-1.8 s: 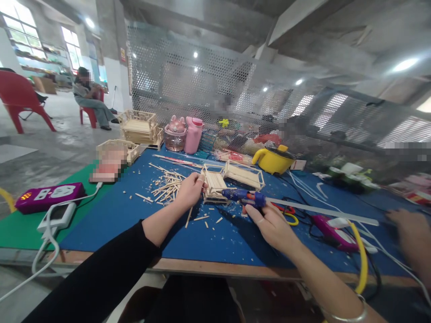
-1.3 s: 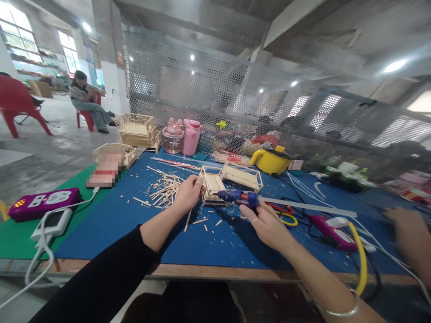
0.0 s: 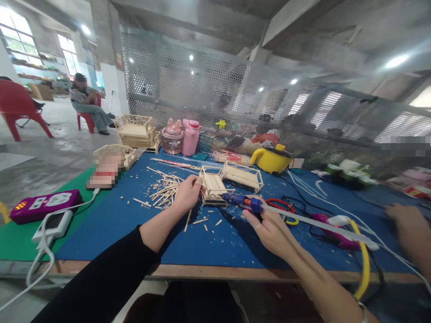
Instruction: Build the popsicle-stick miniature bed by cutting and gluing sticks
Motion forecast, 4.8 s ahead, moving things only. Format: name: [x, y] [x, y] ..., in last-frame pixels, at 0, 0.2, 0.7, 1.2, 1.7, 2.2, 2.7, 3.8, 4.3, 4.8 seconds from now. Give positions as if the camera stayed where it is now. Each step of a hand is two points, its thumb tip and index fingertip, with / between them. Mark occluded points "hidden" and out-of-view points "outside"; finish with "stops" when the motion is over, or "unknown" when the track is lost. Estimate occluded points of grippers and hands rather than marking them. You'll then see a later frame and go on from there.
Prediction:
blue hot glue gun: [247, 204] [256, 206] [257, 175] [250, 173] [261, 176] stops
left hand: [202, 178]/[202, 185] [202, 178]/[202, 185] [206, 178]/[206, 180] [211, 183]/[212, 183] [211, 189]/[217, 188] [202, 196]/[201, 171] [211, 198]/[205, 171] [211, 193]/[206, 171] [212, 195]/[207, 173] [214, 197]/[209, 175]
right hand: [244, 210]/[240, 199] [254, 211]/[248, 204] [256, 177]/[251, 169] [253, 167]/[246, 157] [222, 191]/[221, 191] [222, 194]/[222, 196] [220, 192]/[220, 196] [219, 192]/[220, 198] [224, 197]/[216, 184] [221, 196]/[215, 181]

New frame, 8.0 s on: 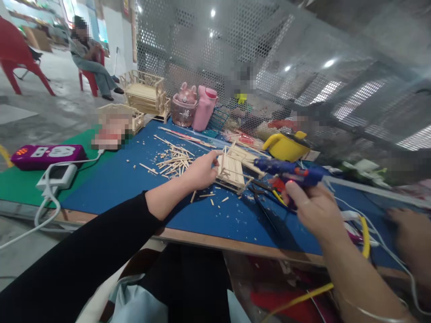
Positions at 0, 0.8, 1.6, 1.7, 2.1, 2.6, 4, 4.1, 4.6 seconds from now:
blue hot glue gun: [291, 172] [267, 190] [260, 188] [259, 188] [259, 189] [260, 189] [253, 197] [252, 197] [254, 192]
left hand: [213, 169]/[223, 155] [220, 177]/[226, 155] stops
right hand: [283, 178]/[278, 189] [264, 198]/[259, 188] [258, 195]/[257, 183] [257, 195]/[256, 183] [257, 196]/[256, 184] [257, 197]/[257, 183] [251, 203]/[251, 188] [250, 203]/[249, 188] [250, 198]/[252, 183]

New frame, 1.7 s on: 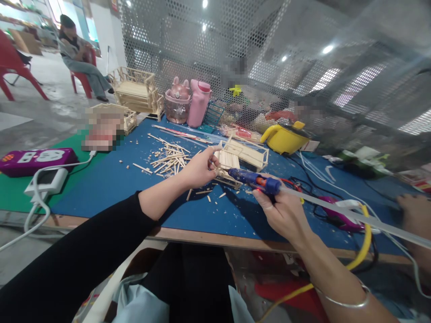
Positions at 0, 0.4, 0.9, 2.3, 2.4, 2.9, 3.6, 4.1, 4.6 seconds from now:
blue hot glue gun: [257, 181] [257, 183] [257, 182] [250, 191] [250, 191] [251, 186] [261, 188] [276, 147] [250, 147]
left hand: [215, 172]/[222, 150] [216, 172]/[223, 150] [216, 172]/[223, 150] [216, 172]/[223, 149] [215, 172]/[222, 150] [215, 173]/[223, 150] [215, 173]/[222, 149] [205, 140]/[207, 146] [198, 140]/[196, 144]
right hand: [254, 189]/[253, 177] [254, 190]/[253, 177] [254, 190]/[254, 176] [248, 198]/[248, 182] [247, 197]/[246, 182] [247, 192]/[249, 177] [255, 194]/[256, 179] [269, 151]/[270, 144] [256, 148]/[250, 137]

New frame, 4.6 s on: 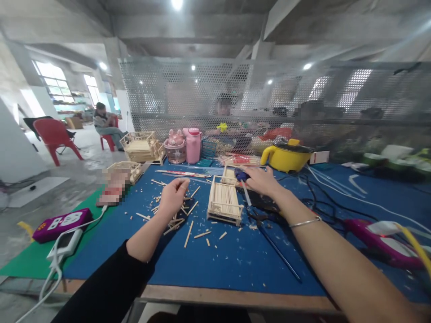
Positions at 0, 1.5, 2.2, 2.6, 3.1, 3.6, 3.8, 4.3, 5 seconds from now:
partly built miniature stick bed: [224, 201] [220, 202] [225, 201] [223, 200] [224, 199] [222, 200] [223, 200] [217, 201] [215, 205]
left hand: [189, 182]/[189, 184] [206, 202]/[211, 187] [212, 214]/[212, 210] [214, 214]/[211, 211] [209, 217]/[213, 204] [207, 199]/[206, 193] [211, 199]/[205, 191] [206, 199]/[203, 190] [211, 215]/[207, 186]
right hand: [249, 177]/[241, 167] [224, 204]/[227, 210] [237, 226]/[237, 230] [248, 230]/[247, 234] [254, 194]/[251, 196] [231, 182]/[229, 181] [231, 180]/[229, 181] [221, 186]/[220, 184] [214, 199]/[212, 197]

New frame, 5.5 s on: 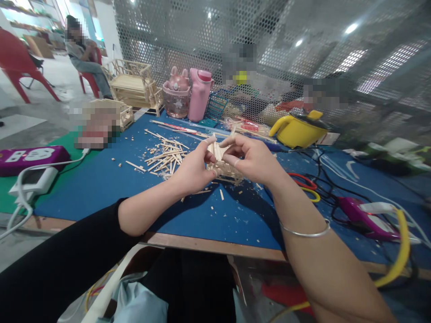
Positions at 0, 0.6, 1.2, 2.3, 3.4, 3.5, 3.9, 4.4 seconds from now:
left hand: [217, 172]/[215, 140] [212, 169]/[215, 154] [201, 156]/[201, 144] [212, 164]/[223, 164] [216, 174]/[213, 144] [217, 174]/[213, 145] [220, 174]/[214, 145] [219, 170]/[214, 147]
right hand: [226, 158]/[220, 149] [229, 148]/[229, 138] [240, 173]/[241, 168] [241, 197]/[237, 198] [220, 171]/[221, 175] [220, 172]/[221, 176] [219, 172]/[219, 175] [219, 171]/[218, 171]

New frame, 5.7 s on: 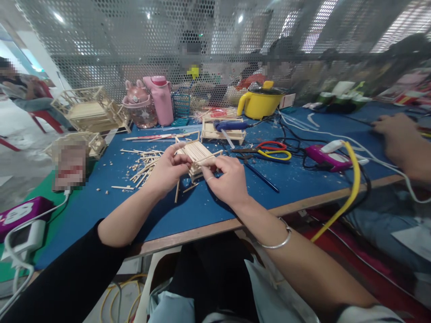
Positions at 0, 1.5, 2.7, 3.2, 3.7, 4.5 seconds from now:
left hand: [192, 169]/[187, 145] [182, 162]/[183, 141] [179, 159]/[180, 143] [184, 162]/[183, 147] [184, 156]/[181, 144] [166, 155]/[169, 153]
right hand: [207, 167]/[202, 170] [200, 166]/[199, 165] [197, 167]/[197, 169] [246, 187]/[244, 188] [241, 177]/[226, 177] [267, 113]/[263, 122]

